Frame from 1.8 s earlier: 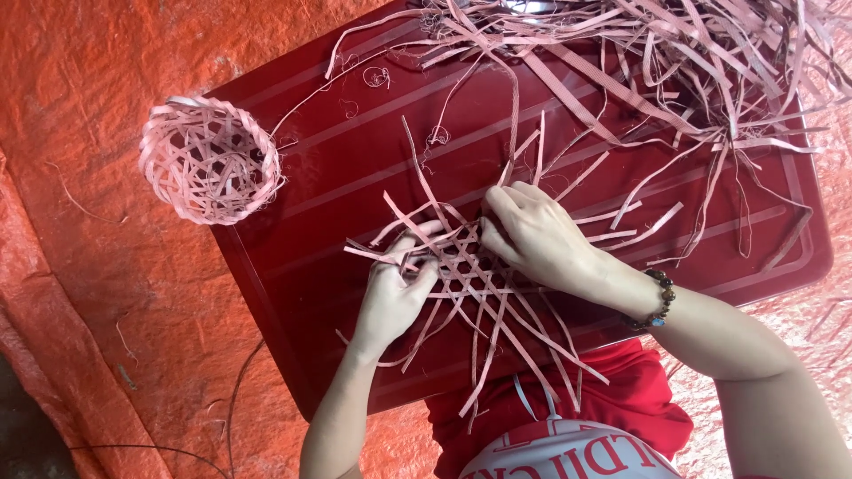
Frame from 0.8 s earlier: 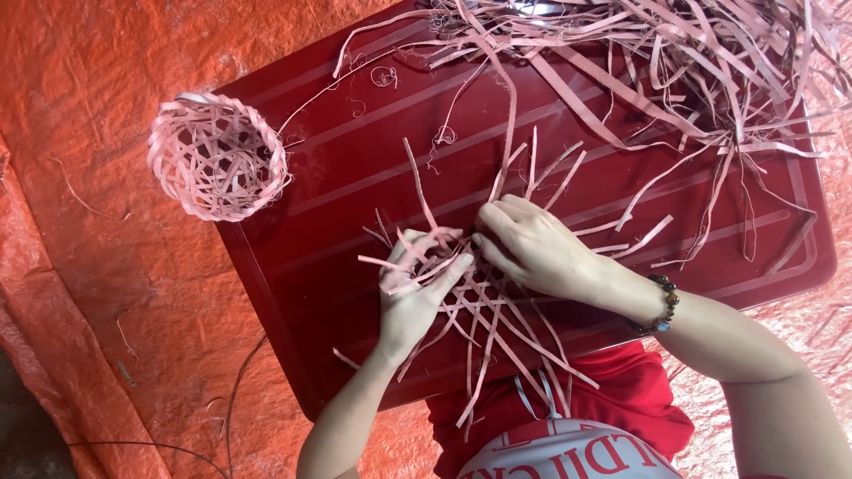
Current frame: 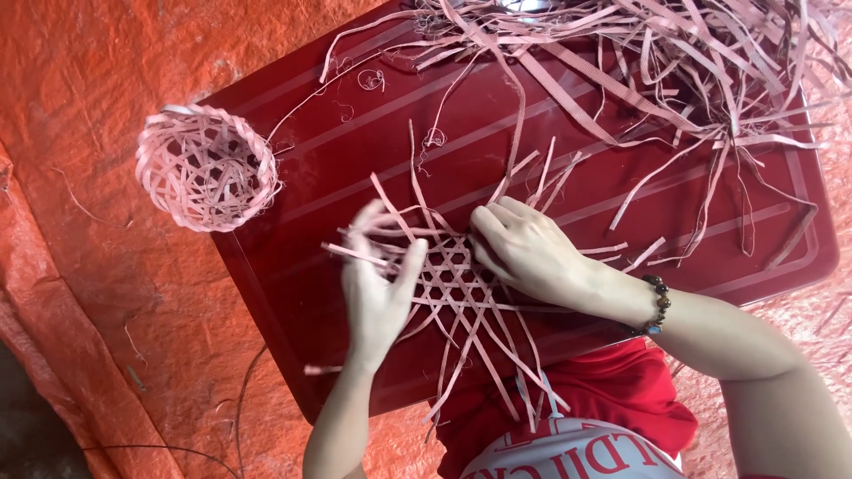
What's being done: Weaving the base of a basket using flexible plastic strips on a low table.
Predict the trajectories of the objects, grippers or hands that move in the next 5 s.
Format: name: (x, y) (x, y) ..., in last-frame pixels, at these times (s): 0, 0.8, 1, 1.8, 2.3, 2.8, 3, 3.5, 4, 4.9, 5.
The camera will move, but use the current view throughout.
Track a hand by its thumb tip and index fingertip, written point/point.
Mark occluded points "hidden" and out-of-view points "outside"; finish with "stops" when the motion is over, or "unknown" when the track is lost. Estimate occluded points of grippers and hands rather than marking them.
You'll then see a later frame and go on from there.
flat pink woven basket base with loose strip ends: (453, 274) (461, 266) (459, 263) (459, 255) (459, 258) (467, 265) (459, 266) (459, 267) (463, 260) stops
left hand: (420, 238)/(377, 203) (464, 271)/(435, 254) (466, 267)/(428, 248) (451, 259)/(434, 234) (454, 261)/(437, 236) (459, 261)/(437, 240) (460, 270)/(435, 237) (471, 273)/(434, 242) (465, 254)/(440, 237) stops
right hand: (474, 238)/(486, 234) (476, 227)/(490, 233) (478, 228)/(489, 233) (476, 233)/(488, 232) (477, 228)/(489, 228) (512, 241)/(499, 245) (494, 237)/(499, 240) (483, 249)/(492, 237) (487, 241)/(489, 237) stops

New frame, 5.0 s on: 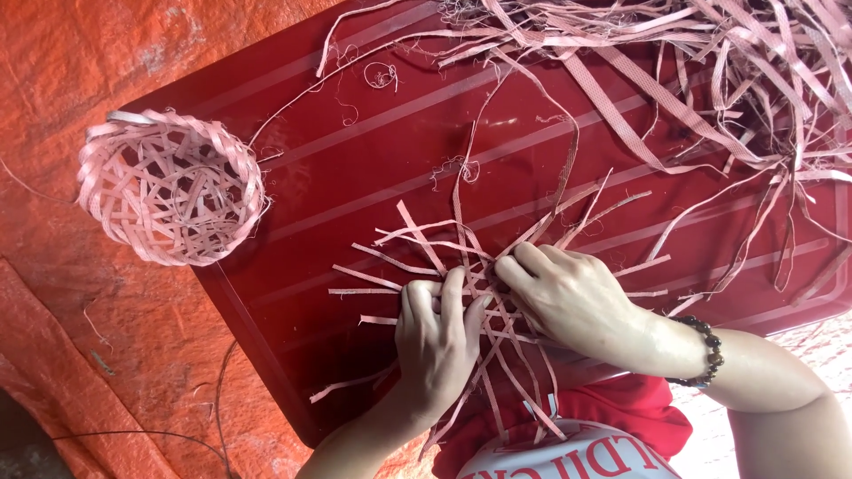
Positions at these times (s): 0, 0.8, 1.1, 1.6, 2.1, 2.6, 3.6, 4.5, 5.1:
flat pink woven basket base with loose strip ends: (487, 298) (489, 299) (490, 300) (482, 304) (485, 304) (489, 304) (482, 304) (484, 331) (482, 330)
left hand: (486, 294)/(462, 271) (480, 292)/(463, 269) (486, 293)/(463, 273) (474, 313)/(446, 286) (501, 310)/(461, 282) (493, 295)/(466, 278) (492, 299)/(442, 274) (443, 305)/(433, 257) (452, 294)/(392, 283)
right hand: (513, 275)/(515, 274) (515, 279)/(511, 275) (514, 279)/(515, 276) (516, 282)/(517, 276) (517, 280)/(516, 277) (516, 277)/(515, 274) (514, 285)/(516, 284) (515, 300)/(508, 290) (509, 306)/(495, 295)

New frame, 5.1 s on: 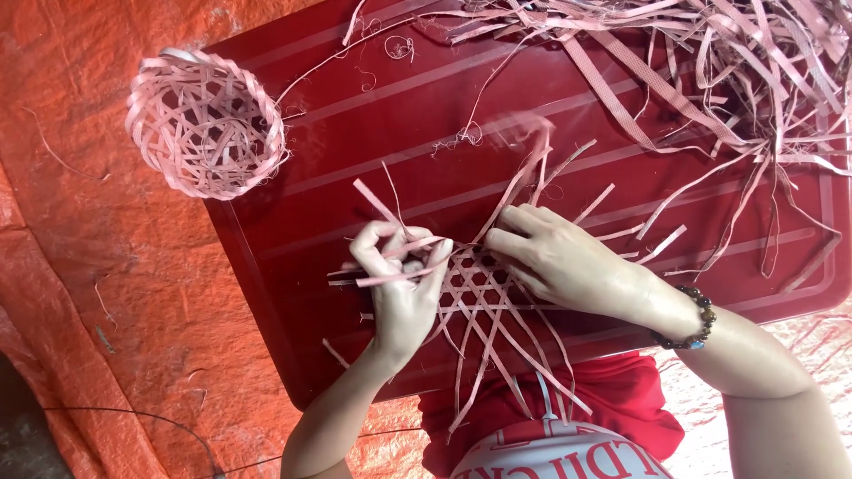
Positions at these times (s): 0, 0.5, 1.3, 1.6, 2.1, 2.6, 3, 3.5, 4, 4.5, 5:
left hand: (446, 244)/(390, 226) (450, 241)/(459, 253) (434, 256)/(458, 220) (436, 242)/(480, 235) (437, 250)/(449, 209) (458, 251)/(463, 237) (483, 259)/(459, 242) (478, 257)/(460, 240) (478, 258)/(461, 245) (473, 256)/(460, 246) (483, 262)/(470, 235)
right hand: (498, 259)/(485, 248) (499, 259)/(488, 249) (502, 261)/(496, 251) (502, 257)/(488, 245) (500, 254)/(489, 243) (500, 253)/(492, 247) (495, 246)/(490, 244) (494, 249)/(490, 246) (497, 251)/(491, 242) (479, 252)/(486, 244) (488, 245)/(486, 247)

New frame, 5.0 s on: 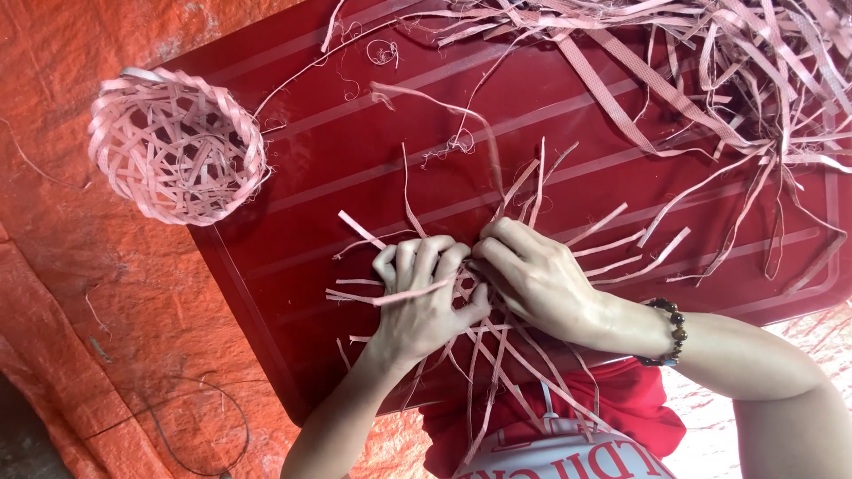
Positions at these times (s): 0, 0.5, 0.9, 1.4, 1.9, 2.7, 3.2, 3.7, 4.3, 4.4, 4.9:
flat pink woven basket base with loose strip ends: (479, 301) (474, 309) (472, 308) (475, 304) (477, 305) (471, 279) (480, 282) (483, 282) (482, 288) (483, 291) (477, 315)
left hand: (481, 278)/(467, 252) (462, 260)/(471, 246) (456, 263)/(460, 262) (460, 265)/(464, 242) (470, 284)/(457, 255) (491, 294)/(451, 257) (490, 295)/(464, 247) (495, 297)/(472, 249) (494, 297)/(474, 256) (469, 289)/(472, 254) (458, 280)/(474, 269)
right hand: (485, 263)/(484, 264) (477, 277)/(473, 284) (490, 266)/(473, 280) (486, 260)/(484, 265) (488, 271)/(487, 265) (489, 248)/(485, 243) (497, 250)/(494, 248) (492, 252)/(497, 246) (484, 255)/(495, 254) (488, 259)/(492, 259) (478, 299)/(475, 297)

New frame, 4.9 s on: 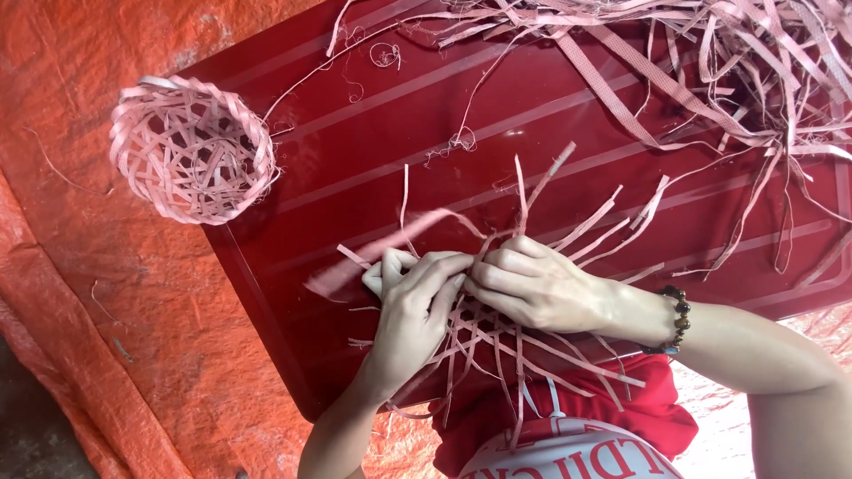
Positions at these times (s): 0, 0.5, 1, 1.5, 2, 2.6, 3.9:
flat pink woven basket base with loose strip ends: (479, 309) (484, 305) (490, 299) (496, 294) (490, 298) (478, 302) (480, 290)
left hand: (460, 275)/(476, 264) (468, 267)/(469, 273) (467, 266)/(483, 255) (513, 292)/(484, 255) (473, 271)/(467, 256) (472, 265)/(467, 265) (439, 264)/(438, 268)
right hand: (479, 292)/(478, 291) (482, 263)/(488, 267) (478, 252)/(494, 247) (509, 250)/(521, 246) (500, 260)/(514, 265) (495, 251)/(507, 261) (531, 218)/(496, 206)

